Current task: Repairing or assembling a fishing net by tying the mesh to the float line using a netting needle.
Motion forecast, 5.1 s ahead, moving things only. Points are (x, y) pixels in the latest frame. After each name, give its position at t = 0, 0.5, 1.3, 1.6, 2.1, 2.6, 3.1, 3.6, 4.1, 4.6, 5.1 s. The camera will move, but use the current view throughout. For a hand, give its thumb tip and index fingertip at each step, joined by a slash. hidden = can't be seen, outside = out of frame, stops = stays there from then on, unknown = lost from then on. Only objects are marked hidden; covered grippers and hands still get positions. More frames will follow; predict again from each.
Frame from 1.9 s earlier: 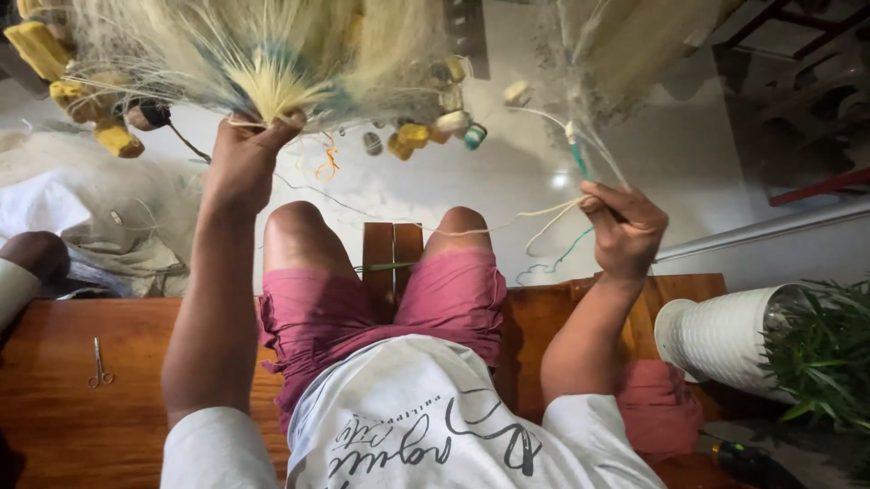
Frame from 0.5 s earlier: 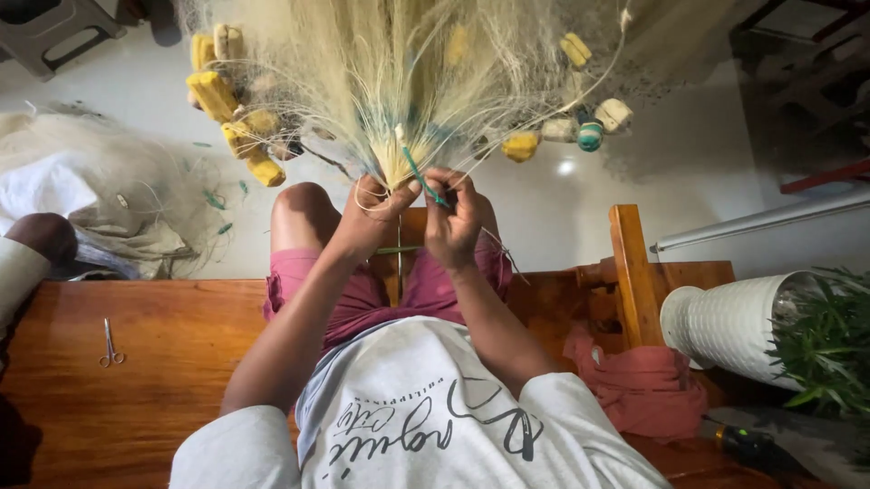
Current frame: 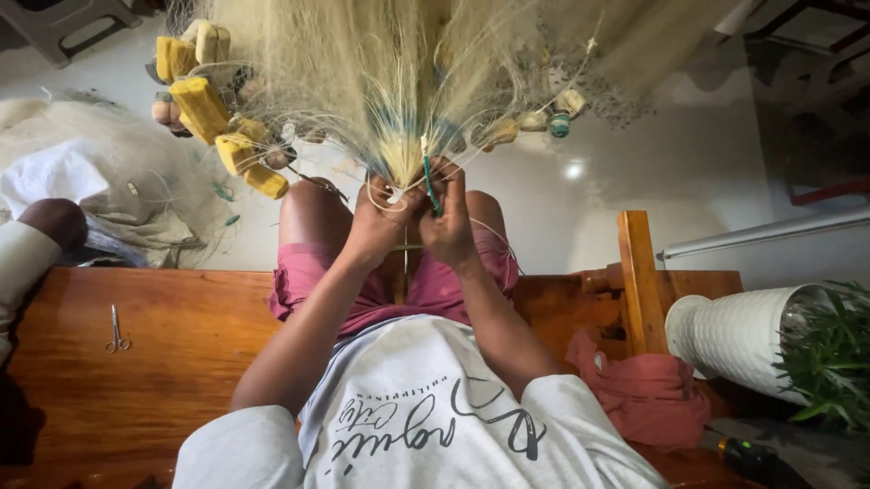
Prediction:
bundled fishing net with floats: (394, 92) (391, 92) (404, 93) (393, 86) (257, 45) (288, 41) (386, 66) (387, 72) (421, 63) (441, 33) (362, 19)
beige tying cord: hidden hidden hidden hidden hidden hidden hidden hidden hidden (357, 193) (426, 200)
left hand: (427, 186)/(417, 166) (425, 200)/(417, 175) (432, 196)/(430, 181) (430, 171)/(433, 176) (214, 74)/(239, 67) (337, 99)/(336, 104) (429, 118)/(423, 110) (429, 136)/(430, 137) (480, 144)/(476, 155) (480, 140)/(472, 152) (398, 81)/(398, 98)
right hand: (424, 210)/(431, 161) (413, 227)/(459, 146) (422, 196)/(435, 165) (426, 219)/(431, 162) (538, 254)/(532, 254) (583, 188)/(589, 188) (426, 129)/(421, 119) (432, 155)/(425, 139) (376, 212)/(387, 186) (367, 230)/(378, 223) (465, 234)/(463, 228)

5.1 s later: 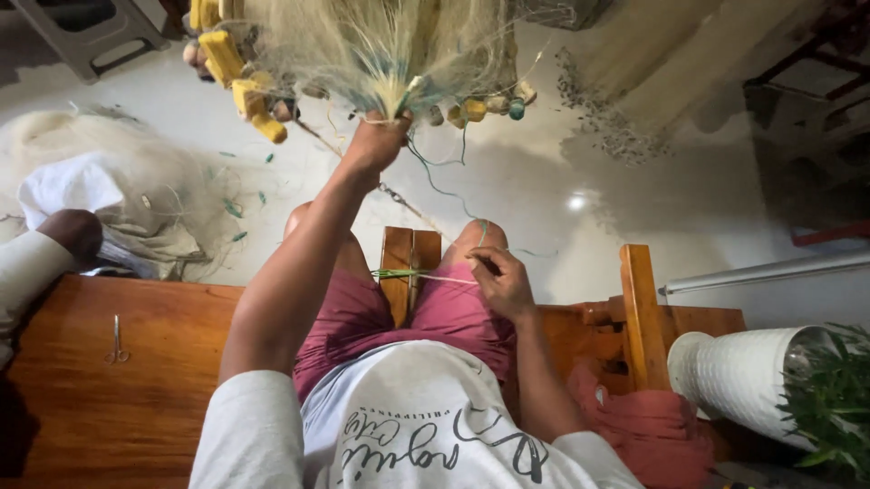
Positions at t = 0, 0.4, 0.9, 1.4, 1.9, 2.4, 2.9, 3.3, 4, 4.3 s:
bundled fishing net with floats: (381, 57) (422, 79) (417, 83) (412, 79) (388, 83) (308, 68) (358, 80) (417, 94) (411, 105) (404, 106)
beige tying cord: (432, 227) (409, 245) (408, 242) (405, 253) (421, 194) (471, 199) (512, 251) (500, 260) (456, 222) (438, 220)
left hand: (411, 114)/(410, 130) (459, 143)/(457, 161) (460, 145)/(454, 167) (460, 141)/(455, 145) (422, 155)/(415, 159) (329, 108)/(318, 125) (390, 150)/(393, 153) (452, 175)/(420, 196) (457, 199)/(455, 185) (440, 202)/(439, 195)
right hand: (469, 262)/(468, 256) (436, 182)/(438, 183) (453, 171)/(445, 169) (427, 154)/(452, 150) (425, 181)/(466, 157) (583, 232)/(582, 229) (647, 231)/(645, 252) (490, 186)/(494, 180) (446, 187)/(458, 175) (439, 185)/(441, 180)

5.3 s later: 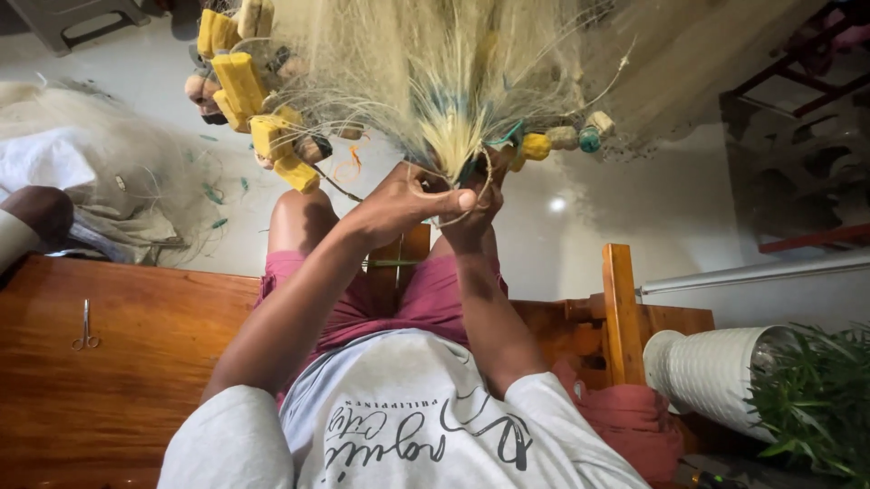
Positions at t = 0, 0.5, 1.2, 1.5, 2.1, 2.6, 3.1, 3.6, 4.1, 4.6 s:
bundled fishing net with floats: (435, 88) (442, 83) (439, 84) (440, 87) (446, 86) (448, 92) (425, 96) (412, 103) (402, 107) (404, 108)
beige tying cord: (478, 197) (463, 204) (461, 200) (481, 186) (461, 204) (490, 202) (471, 202) (444, 233) (431, 230) (410, 236)
left hand: (485, 200)/(483, 177) (433, 118)/(469, 195) (454, 180)/(441, 199) (470, 174)/(450, 187) (450, 193)/(437, 174) (446, 146)/(454, 144) (426, 152)/(428, 152) (394, 222)/(396, 216) (411, 256)/(393, 234) (414, 266)/(395, 280)
right hand: (429, 180)/(460, 168) (454, 153)/(481, 145) (429, 178)/(485, 145) (451, 180)/(484, 141) (493, 158)/(500, 121) (500, 149)/(509, 113) (444, 165)/(470, 130) (399, 174)/(443, 151) (390, 175)/(417, 139) (389, 213)/(432, 153)

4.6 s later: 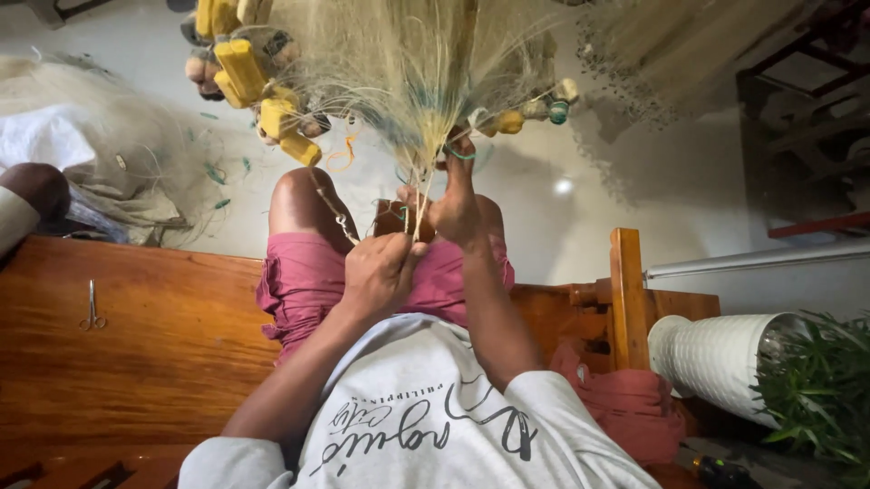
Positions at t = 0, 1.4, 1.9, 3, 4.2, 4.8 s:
bundled fishing net with floats: (415, 82) (373, 63) (399, 74) (393, 78) (364, 66) (354, 66)
beige tying cord: (420, 217) (454, 253) (411, 189) (428, 242) (391, 252) (384, 211)
left hand: (424, 249)/(404, 262) (384, 189)/(376, 210) (421, 214)/(405, 231) (403, 156)/(404, 149) (357, 182)/(353, 176) (363, 183)/(359, 179)
right hand: (398, 193)/(443, 130) (577, 312)/(565, 312) (451, 259)/(443, 228) (454, 304)/(448, 305) (395, 224)/(389, 221) (398, 227)/(393, 214)

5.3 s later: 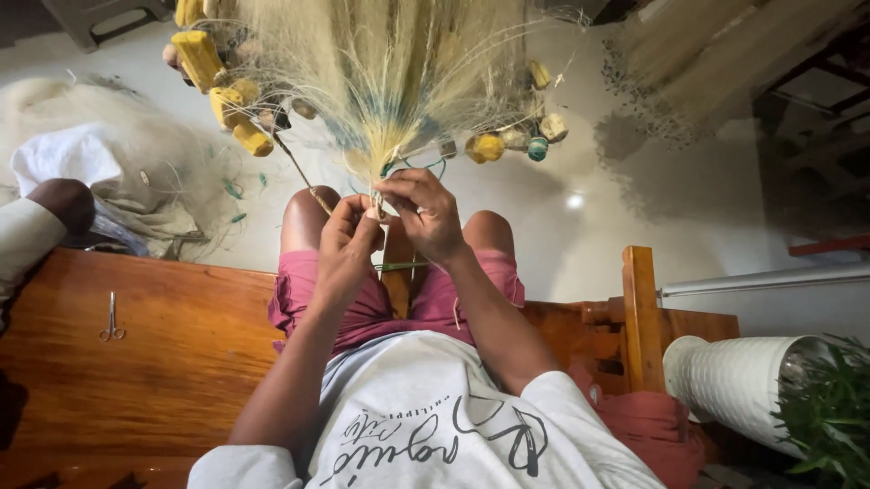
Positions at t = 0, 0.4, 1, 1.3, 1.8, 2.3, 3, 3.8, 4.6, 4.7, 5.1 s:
bundled fishing net with floats: (381, 92) (380, 82) (388, 82) (403, 80) (394, 78) (382, 73) (366, 86) (416, 89) (415, 85) stops
beige tying cord: (383, 224) (384, 224) (387, 195) (408, 221) (413, 206) (517, 223) (412, 244) (416, 202) (419, 208) (420, 209) (417, 201)
left hand: (373, 208)/(376, 210) (384, 205)/(379, 207) (379, 187)/(380, 198) (399, 188)/(392, 199) (384, 179)/(380, 190) (378, 163)/(378, 173) (361, 176)/(365, 182) (421, 207)/(404, 195) (402, 196)/(411, 184) (408, 207)/(420, 189) (418, 211)/(419, 206)
right hand: (384, 194)/(377, 186) (383, 197)/(375, 189) (389, 197)/(385, 183) (411, 202)/(410, 196) (440, 230)/(456, 244) (705, 250)/(699, 282) (547, 249)/(545, 230) (440, 191)/(432, 194) (419, 231)/(422, 233) (415, 237)/(410, 235) (420, 191)/(411, 185)

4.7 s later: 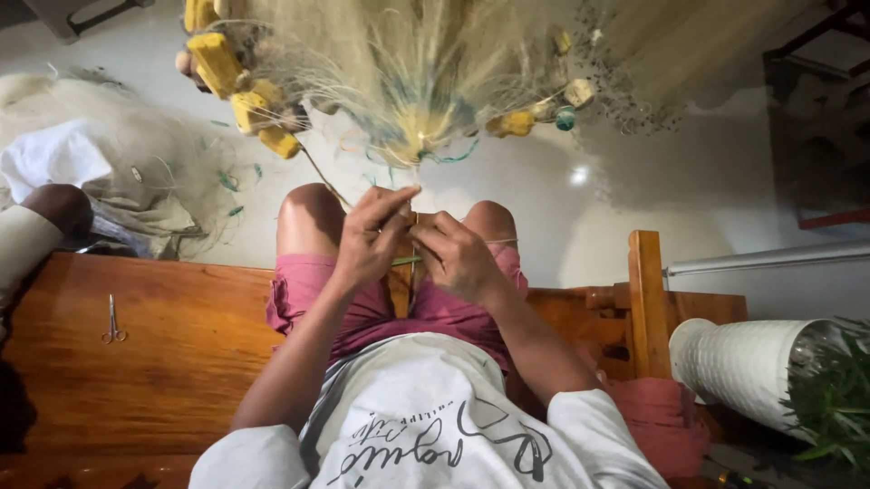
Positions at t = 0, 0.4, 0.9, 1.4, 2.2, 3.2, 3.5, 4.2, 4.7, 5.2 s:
bundled fishing net with floats: (405, 82) (401, 76) (398, 79) (391, 78) (391, 74) (349, 55) (343, 55) (356, 51) (393, 44) (405, 33)
beige tying cord: (415, 211) (410, 203) (408, 215) (401, 205) (428, 219) (377, 235) (392, 225) (398, 239) (412, 238) (420, 231)
left hand: (402, 209)/(414, 190) (413, 213)/(414, 207) (413, 223)/(406, 215) (396, 210)/(398, 214) (402, 203)/(403, 207) (346, 156)/(346, 158) (306, 91)/(303, 92) (306, 108)/(303, 107) (409, 174)/(429, 176) (407, 140)/(427, 152)
right hand: (411, 240)/(405, 238) (413, 194)/(402, 189) (404, 223)/(406, 210) (404, 222)/(408, 215) (457, 221)/(451, 222) (415, 279)/(404, 299) (441, 290)/(440, 310) (413, 302)/(404, 317) (416, 296)/(410, 310) (428, 297)/(420, 313)

